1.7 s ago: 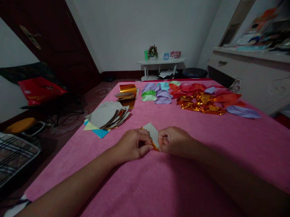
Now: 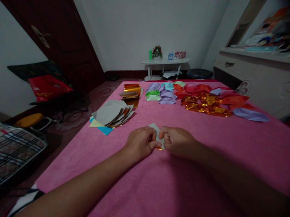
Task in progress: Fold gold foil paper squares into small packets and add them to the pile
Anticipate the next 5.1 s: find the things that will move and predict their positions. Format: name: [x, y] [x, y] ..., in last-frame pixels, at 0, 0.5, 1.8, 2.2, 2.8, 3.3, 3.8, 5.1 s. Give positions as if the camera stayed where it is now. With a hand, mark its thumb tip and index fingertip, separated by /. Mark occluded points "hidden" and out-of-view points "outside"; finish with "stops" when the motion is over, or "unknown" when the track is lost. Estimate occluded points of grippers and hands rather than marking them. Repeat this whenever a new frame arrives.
gold foil paper square: [156, 135] [157, 136] [157, 122] [161, 121] [159, 119] [154, 120] [156, 120] [158, 121]
left hand: [161, 145]/[153, 142] [156, 146]/[153, 141] [156, 126]/[153, 129] [161, 130]/[160, 133] [158, 127]/[157, 131] [153, 124]/[150, 124] [155, 125]/[149, 128] [157, 128]/[150, 130]
right hand: [166, 143]/[161, 139] [161, 136]/[161, 126] [155, 134]/[158, 139] [157, 133]/[161, 140] [158, 127]/[161, 140] [163, 128]/[163, 118] [157, 134]/[153, 130] [156, 132]/[159, 133]

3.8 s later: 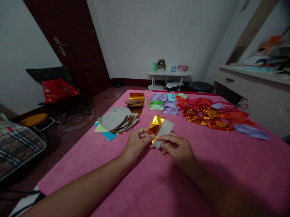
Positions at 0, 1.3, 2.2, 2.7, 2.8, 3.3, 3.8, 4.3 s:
left hand: [159, 135]/[153, 137] [161, 138]/[153, 139] [164, 145]/[159, 141] [165, 145]/[160, 141] [164, 144]/[160, 141] [162, 140]/[159, 138] [164, 143]/[162, 139] [160, 138]/[160, 135]
right hand: [161, 144]/[156, 140] [159, 141]/[162, 143] [161, 142]/[163, 145] [161, 142]/[163, 145] [161, 141]/[164, 143] [161, 139]/[162, 147] [162, 138]/[163, 141] [157, 144]/[160, 152]

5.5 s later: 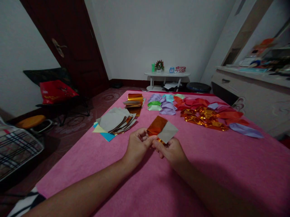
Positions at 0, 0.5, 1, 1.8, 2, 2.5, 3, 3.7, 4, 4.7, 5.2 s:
gold foil paper square: [162, 130] [161, 145] [160, 151] [152, 152] [153, 152] [152, 148] [152, 149] [152, 148] [151, 148] stops
left hand: [158, 136]/[153, 137] [161, 148]/[153, 147] [157, 137]/[153, 138] [157, 137]/[160, 141] [159, 138]/[162, 141] [150, 164]/[158, 161] [150, 168]/[155, 170] [150, 165]/[158, 165] [151, 166]/[158, 168] [141, 148]/[150, 142] [138, 144]/[150, 144]
right hand: [153, 141]/[153, 146] [163, 133]/[163, 136] [160, 136]/[162, 141] [161, 151]/[151, 156] [164, 153]/[154, 159] [160, 157]/[157, 162] [160, 153]/[160, 157] [160, 152]/[162, 156] [160, 152]/[161, 156] [161, 162]/[156, 162] [157, 155]/[155, 160]

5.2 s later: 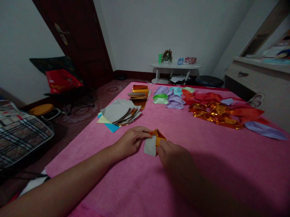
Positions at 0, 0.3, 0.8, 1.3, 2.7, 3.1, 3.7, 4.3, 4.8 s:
gold foil paper square: [155, 142] [154, 137] [153, 137] [153, 138] [162, 132] [162, 132] [160, 132] [161, 132] [158, 132]
left hand: [143, 137]/[156, 138] [145, 138]/[155, 138] [148, 130]/[156, 123] [144, 131]/[157, 130] [160, 137]/[162, 139] [159, 138]/[159, 138] [161, 137]/[164, 137] [162, 138]/[162, 137] [149, 118]/[152, 121]
right hand: [163, 150]/[160, 154] [163, 141]/[162, 144] [164, 141]/[160, 143] [162, 146]/[159, 145] [170, 136]/[164, 136] [168, 136]/[164, 137] [165, 136]/[164, 137] stops

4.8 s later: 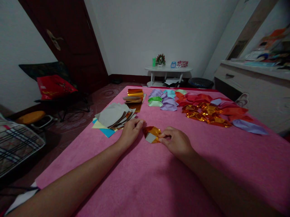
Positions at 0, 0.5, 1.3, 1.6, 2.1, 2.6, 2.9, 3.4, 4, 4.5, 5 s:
gold foil paper square: [153, 134] [153, 135] [153, 138] [153, 139] [154, 135] [156, 133] [156, 132] [154, 133] [150, 131] [149, 130] [151, 128]
left hand: [144, 121]/[147, 124] [148, 132]/[146, 133] [144, 133]/[148, 136] [140, 137]/[148, 136] [148, 136]/[150, 137] [150, 129]/[149, 135] [154, 136]/[154, 133] [152, 132]/[152, 136] [155, 135]/[152, 131] [151, 129]/[149, 128] [146, 131]/[149, 125]
right hand: [161, 138]/[159, 139] [162, 138]/[161, 136] [166, 140]/[161, 142] [165, 143]/[161, 142] [163, 139]/[158, 137] [162, 133]/[159, 132] [163, 133]/[159, 132] [161, 133]/[163, 141] [159, 134]/[159, 138] [155, 139]/[154, 139] [159, 135]/[158, 133]

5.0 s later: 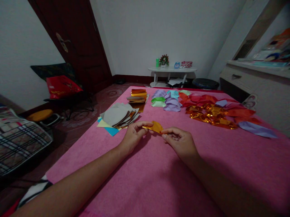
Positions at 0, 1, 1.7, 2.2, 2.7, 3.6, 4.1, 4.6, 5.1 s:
gold foil paper square: [155, 128] [155, 130] [155, 130] [158, 136] stops
left hand: [149, 131]/[153, 125] [144, 131]/[152, 127] [151, 130]/[152, 126] [155, 138]/[158, 137] [152, 137]/[156, 137] [152, 135]/[149, 141] [155, 134]/[150, 141] [156, 132]/[152, 144] [154, 129]/[151, 140]
right hand: [162, 135]/[162, 133] [161, 138]/[159, 137] [162, 137]/[160, 136] [161, 137]/[159, 136] [165, 137]/[159, 131] [167, 132]/[165, 134] [166, 133]/[167, 139] [168, 132]/[168, 141] [167, 133]/[167, 143]

